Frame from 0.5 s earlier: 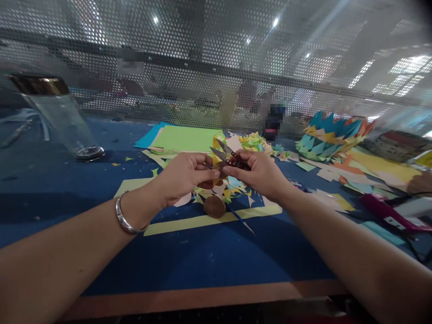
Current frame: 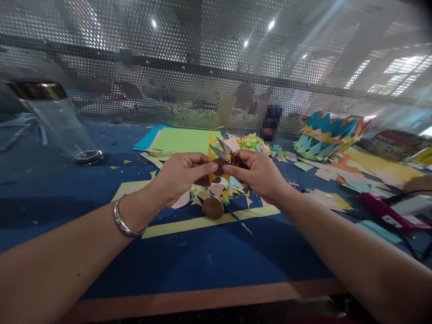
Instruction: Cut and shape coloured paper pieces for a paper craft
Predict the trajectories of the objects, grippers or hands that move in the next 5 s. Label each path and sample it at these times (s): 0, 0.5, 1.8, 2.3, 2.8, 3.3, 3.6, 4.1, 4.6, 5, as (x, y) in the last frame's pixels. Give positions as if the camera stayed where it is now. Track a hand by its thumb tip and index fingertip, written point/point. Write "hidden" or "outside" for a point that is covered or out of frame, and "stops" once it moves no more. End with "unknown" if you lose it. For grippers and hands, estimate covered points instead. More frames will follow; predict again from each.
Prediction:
small thread snips: (230, 156) (230, 154) (231, 160) (229, 160) (238, 152) (239, 154) (239, 151) (230, 159) stops
brown round disc template: (219, 167) (219, 167) (216, 168) (215, 167) (217, 164) (217, 165) (208, 160) (213, 161) stops
left hand: (222, 166)/(221, 169) (223, 165)/(221, 167) (219, 162)/(214, 167) (220, 162)/(213, 168) (220, 160)/(217, 165) (224, 162)/(216, 166) (216, 154)/(213, 155) (220, 157)/(218, 157) (220, 159)/(215, 161) (218, 159)/(215, 160)
right hand: (220, 169)/(228, 170) (221, 168)/(225, 167) (221, 174)/(225, 156) (221, 174)/(224, 157) (225, 160)/(232, 159) (224, 161)/(230, 165) (236, 146)/(228, 159) (229, 153)/(230, 173) (228, 155)/(236, 177) (228, 156)/(237, 177)

